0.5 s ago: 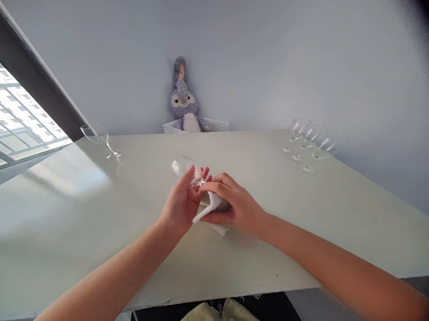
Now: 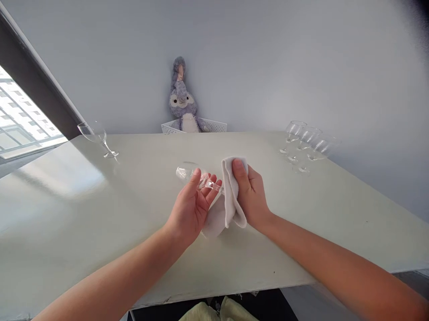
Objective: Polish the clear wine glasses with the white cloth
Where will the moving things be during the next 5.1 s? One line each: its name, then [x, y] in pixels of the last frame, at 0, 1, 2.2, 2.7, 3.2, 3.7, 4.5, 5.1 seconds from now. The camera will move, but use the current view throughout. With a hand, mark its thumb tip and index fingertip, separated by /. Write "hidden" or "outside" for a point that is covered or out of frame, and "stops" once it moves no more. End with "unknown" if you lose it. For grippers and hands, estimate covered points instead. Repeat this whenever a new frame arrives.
white cloth: [229, 198] [232, 232] [232, 227] [233, 228] [235, 213] [231, 213] [270, 175] [285, 222]
clear wine glass: [196, 177] [223, 179] [220, 173] [204, 164] [202, 167] [202, 165] [219, 175] [328, 188]
left hand: [200, 170]/[211, 177] [233, 196]/[212, 165] [227, 193]/[210, 157] [219, 186]/[198, 149] [215, 188]/[195, 152] [214, 187]/[195, 153] [220, 191]/[208, 156] [292, 202]/[278, 161]
right hand: [235, 162]/[234, 183] [220, 185]/[232, 198] [219, 191]/[227, 193] [214, 191]/[212, 192] [223, 174]/[219, 182] [222, 177]/[218, 181] [276, 147]/[270, 164] [274, 188]/[277, 201]

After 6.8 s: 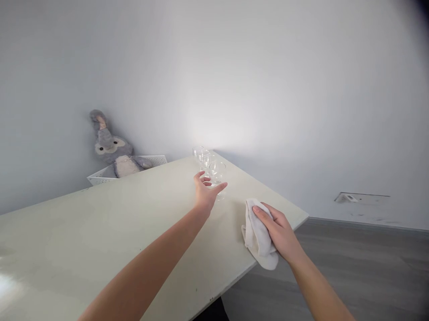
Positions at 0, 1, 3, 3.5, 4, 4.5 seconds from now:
white cloth: [259, 235] [155, 246] [121, 259] [124, 258] [135, 245] [120, 260]
clear wine glass: outside outside outside [33, 213] [64, 251] [77, 264]
left hand: [225, 183]/[205, 173] [129, 251]/[130, 260] outside [86, 211]/[84, 207] [115, 241]/[115, 235] [101, 259]/[111, 253]
right hand: [255, 208]/[253, 218] [177, 192]/[160, 204] [143, 225]/[141, 231] [147, 218]/[141, 230] [140, 229]/[138, 243] [134, 261]/[113, 256]

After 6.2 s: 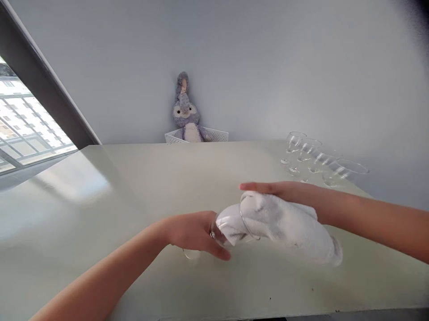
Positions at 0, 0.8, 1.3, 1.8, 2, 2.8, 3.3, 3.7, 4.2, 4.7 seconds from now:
white cloth: [278, 225] [277, 224] [225, 177] [228, 214] [251, 206] [240, 216] [243, 212] [241, 215] [264, 206] [269, 215]
clear wine glass: [229, 226] [209, 193] [207, 190] [221, 189] [216, 181] [223, 170] [218, 163] [214, 165] [222, 176] [221, 182]
left hand: [229, 258]/[224, 248] [192, 176]/[194, 191] [190, 196]/[191, 205] [196, 188]/[199, 193] [204, 186]/[204, 187] [225, 170]/[227, 161] [218, 161]/[225, 164] [205, 158]/[223, 161] [213, 175]/[236, 171] [212, 183]/[235, 175]
right hand: [244, 185]/[251, 211] [269, 215]/[263, 224] [228, 205]/[201, 198] [249, 196]/[248, 190] [288, 196]/[307, 197] [246, 193]/[230, 203] [248, 200]/[237, 205] [256, 230]/[237, 210] [275, 194]/[261, 203] [270, 205]/[258, 194]

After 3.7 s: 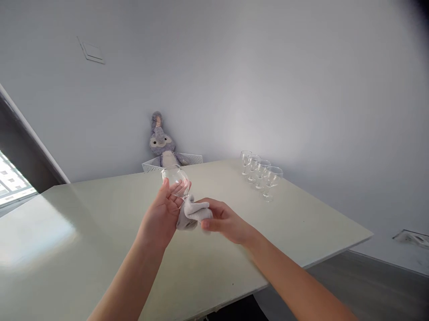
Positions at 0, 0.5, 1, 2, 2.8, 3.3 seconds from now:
white cloth: [192, 214] [209, 206] [210, 210] [331, 269] [349, 265] [302, 251]
clear wine glass: [177, 185] [186, 192] [185, 197] hidden [287, 191] [287, 191]
left hand: [169, 180]/[185, 180] [179, 192]/[197, 186] [178, 198]/[196, 190] unknown
right hand: [201, 221]/[191, 212] [213, 196]/[209, 205] [207, 203]/[204, 198] [342, 242]/[329, 232] [374, 248]/[343, 240] [345, 247]/[306, 228]

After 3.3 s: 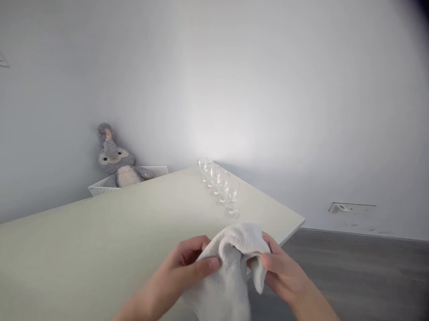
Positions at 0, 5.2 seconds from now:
white cloth: [228, 272] [129, 320]
right hand: [260, 258]/[237, 241] [196, 251]/[194, 228]

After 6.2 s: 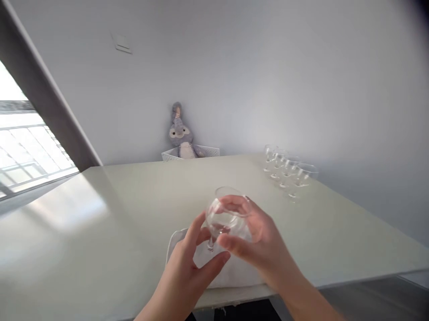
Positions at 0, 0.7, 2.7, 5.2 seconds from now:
clear wine glass: [301, 181] [301, 181] [212, 172] hidden
clear wine glass: [225, 218] [40, 218] [41, 215] [65, 196]
left hand: [220, 253]/[210, 212] [71, 218]/[62, 219] [71, 220]/[51, 213] unknown
right hand: [220, 236]/[223, 202] [227, 233]/[224, 212] [199, 168]/[203, 154] [270, 159]/[280, 141]

